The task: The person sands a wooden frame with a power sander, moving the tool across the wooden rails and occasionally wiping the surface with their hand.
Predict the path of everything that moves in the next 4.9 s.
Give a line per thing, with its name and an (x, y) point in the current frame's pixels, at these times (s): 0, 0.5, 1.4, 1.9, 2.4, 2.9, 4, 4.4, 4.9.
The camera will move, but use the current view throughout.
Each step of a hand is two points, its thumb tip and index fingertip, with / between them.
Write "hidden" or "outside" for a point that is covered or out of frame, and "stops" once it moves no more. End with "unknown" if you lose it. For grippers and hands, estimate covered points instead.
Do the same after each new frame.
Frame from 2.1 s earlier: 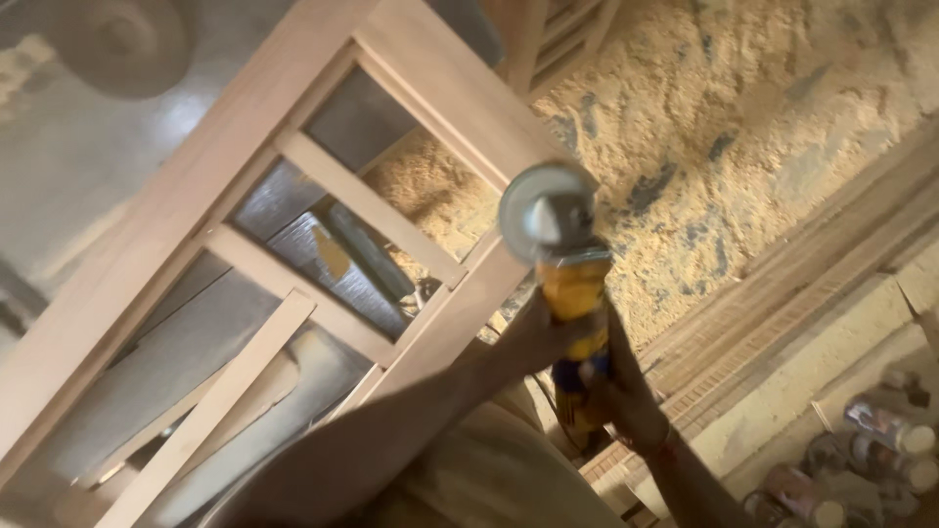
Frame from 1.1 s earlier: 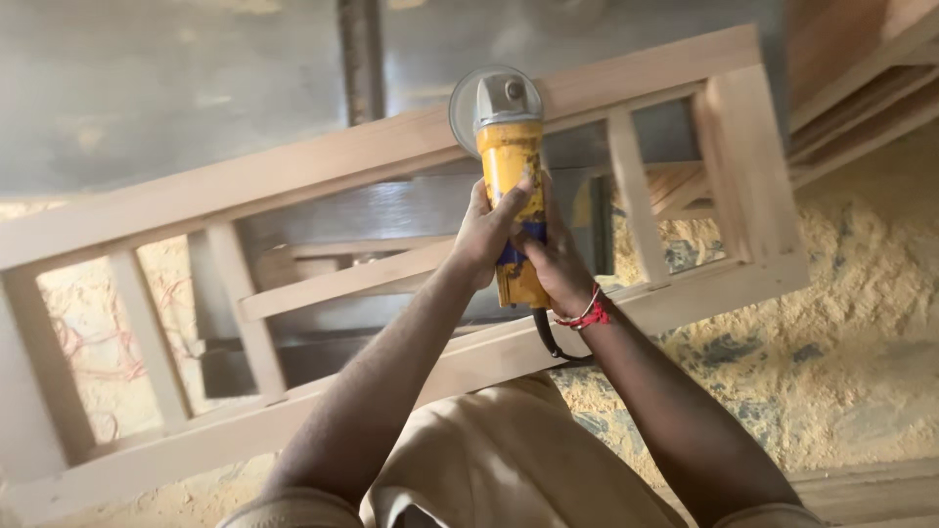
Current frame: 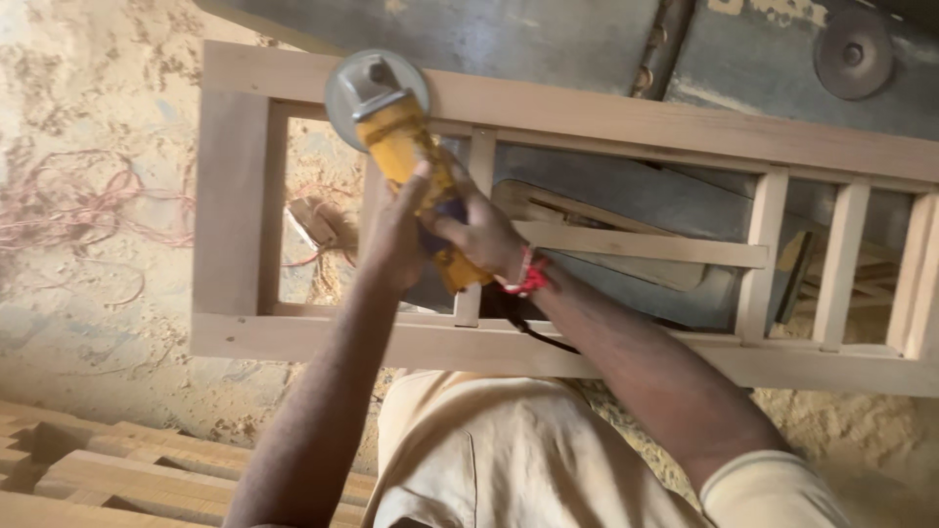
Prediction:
yellow angle grinder sander: (406, 157) (657, 210) outside outside (685, 233) (924, 242) (928, 448) outside (678, 229)
left hand: (419, 171)/(425, 156) (688, 235)/(659, 220) outside/(923, 274) outside/(880, 266) (710, 267)/(685, 238) outside/(892, 240) (927, 487)/(869, 442) outside/(920, 252) (709, 244)/(678, 231)
right hand: (425, 218)/(443, 151) (674, 276)/(689, 219) outside outside (675, 309)/(724, 237) (898, 295)/outside (930, 507)/outside outside (682, 293)/(706, 230)

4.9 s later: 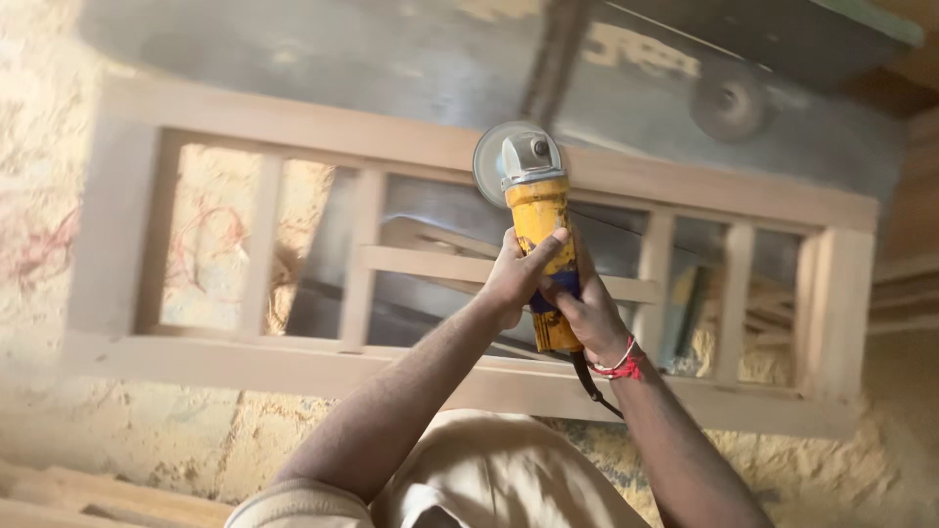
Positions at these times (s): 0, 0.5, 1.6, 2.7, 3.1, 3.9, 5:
yellow angle grinder sander: (538, 223) (302, 136) (246, 127) (545, 195) (681, 213) (796, 224) (254, 161)
left hand: (560, 235)/(546, 226) (311, 137)/(328, 139) (250, 123)/(276, 124) (571, 212)/(555, 206) (715, 237)/(677, 227) (510, 198)/(500, 104) (300, 374)/(238, 314)
right hand: (541, 283)/(566, 223) (330, 188)/(336, 148) (283, 177)/(293, 136) (557, 263)/(576, 208) (687, 283)/(707, 227) (760, 285)/(794, 248) (273, 227)/(291, 156)

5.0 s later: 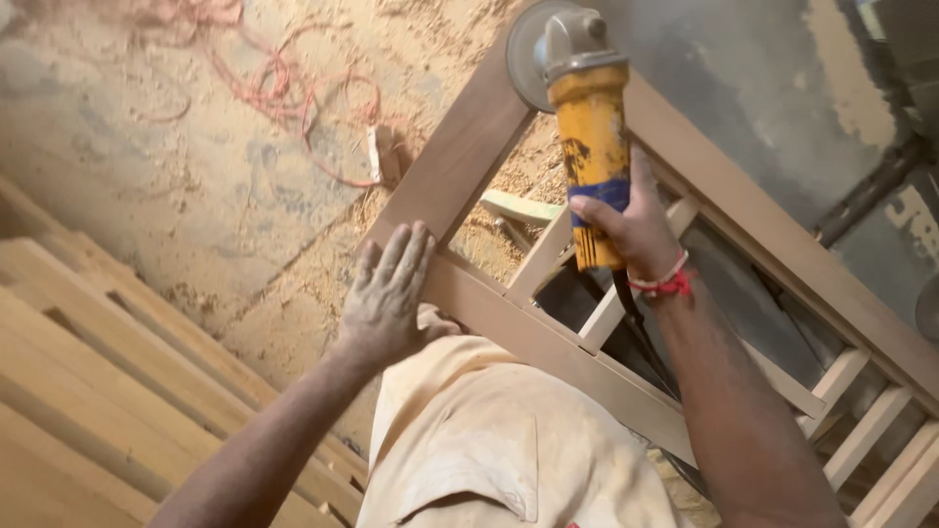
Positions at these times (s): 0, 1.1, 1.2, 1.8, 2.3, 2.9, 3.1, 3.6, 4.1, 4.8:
yellow angle grinder sander: (590, 125) (590, 114) (611, 134) (748, 264) (590, 111) (485, 255) (533, 176) (533, 181) (525, 151) (715, 240)
left hand: (463, 333)/(429, 235) (626, 132)/(613, 135) (641, 156)/(628, 164) (536, 175)/(537, 48) (450, 339)/(430, 234) (516, 286)/(504, 262) (561, 205)/(542, 183) (565, 212)/(541, 194) (557, 171)/(543, 156) (531, 155)/(562, 56)
right hand: (574, 204)/(606, 138) (583, 200)/(610, 135) (596, 221)/(616, 169) (708, 319)/(742, 289) (573, 197)/(618, 117) (507, 351)/(538, 254) (534, 276)/(576, 177) (537, 282)/(577, 190) (544, 230)/(571, 158) (707, 287)/(717, 256)

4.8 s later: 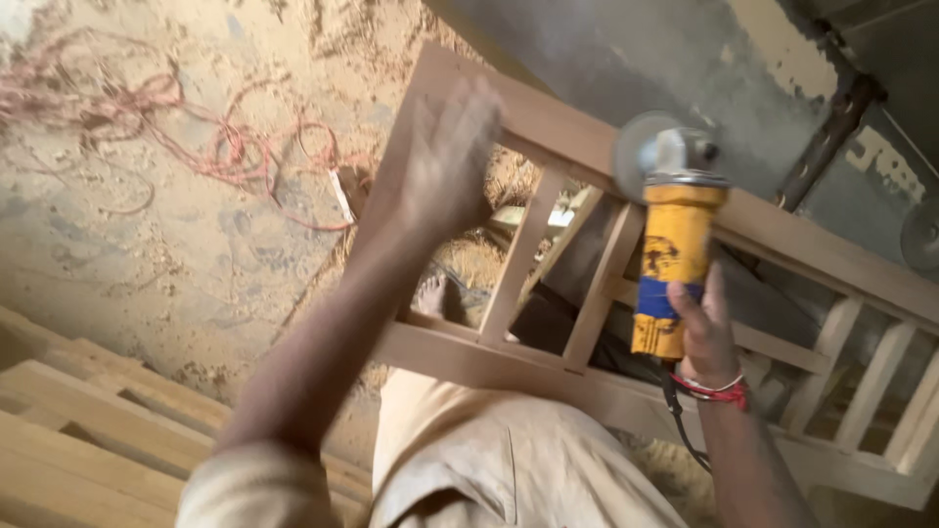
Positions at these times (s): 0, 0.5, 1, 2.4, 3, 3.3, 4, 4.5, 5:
yellow angle grinder sander: (673, 235) (608, 197) (476, 239) (679, 487) outside outside (689, 463) (561, 405) (361, 303)
left hand: (485, 185)/(493, 92) (464, 317)/(449, 209) (484, 394)/(445, 341) outside/(681, 487) outside outside (716, 503)/(680, 457) (592, 444)/(553, 387) (383, 334)/(388, 305)
right hand: (673, 282)/(680, 249) (608, 253)/(614, 209) (498, 313)/(506, 232) outside/(697, 491) outside outside outside/(705, 479) (550, 481)/(589, 411) (383, 403)/(411, 301)

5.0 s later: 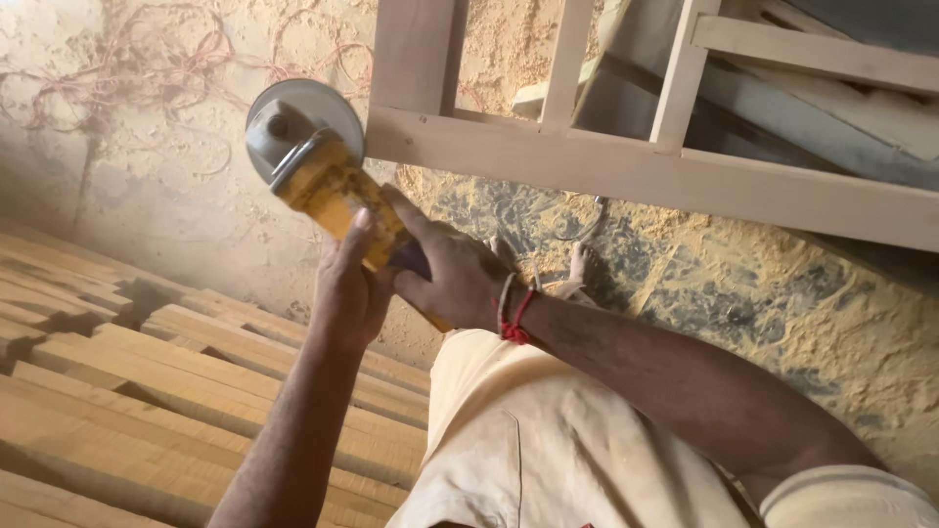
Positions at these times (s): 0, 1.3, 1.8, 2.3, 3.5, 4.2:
yellow angle grinder sander: (337, 198) outside outside outside outside (496, 134)
left hand: (363, 218)/(376, 198) outside outside outside outside (525, 143)/(510, 138)
right hand: (392, 282)/(391, 185) outside outside outside outside (547, 197)/(540, 117)

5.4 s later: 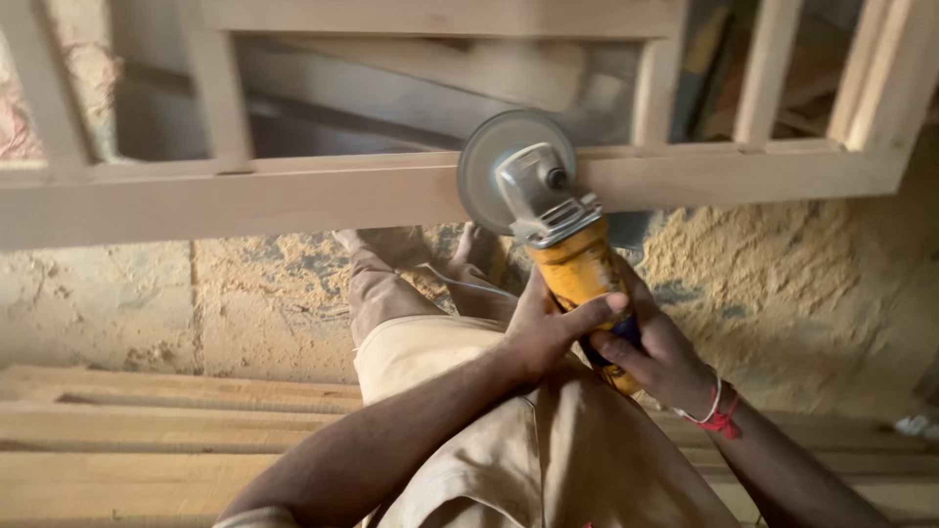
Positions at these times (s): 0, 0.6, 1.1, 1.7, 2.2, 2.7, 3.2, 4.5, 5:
yellow angle grinder sander: (572, 261) (804, 249) (694, 261) (398, 239) (15, 197) (22, 187) (505, 211) (630, 252) (395, 229)
left hand: (614, 303)/(591, 256) (845, 287)/(786, 257) (739, 297)/(683, 264) (420, 264)/(411, 234) (20, 219)/(96, 193) (43, 204)/(92, 182) (536, 254)/(511, 210) (659, 298)/(623, 264) (420, 267)/(410, 224)
right hand: (593, 335)/(610, 250) (801, 312)/(809, 264) (688, 339)/(720, 277) (413, 314)/(435, 234) (62, 275)/(72, 176) (87, 268)/(85, 161) (517, 296)/(544, 219) (631, 322)/(656, 265) (407, 308)/(435, 231)

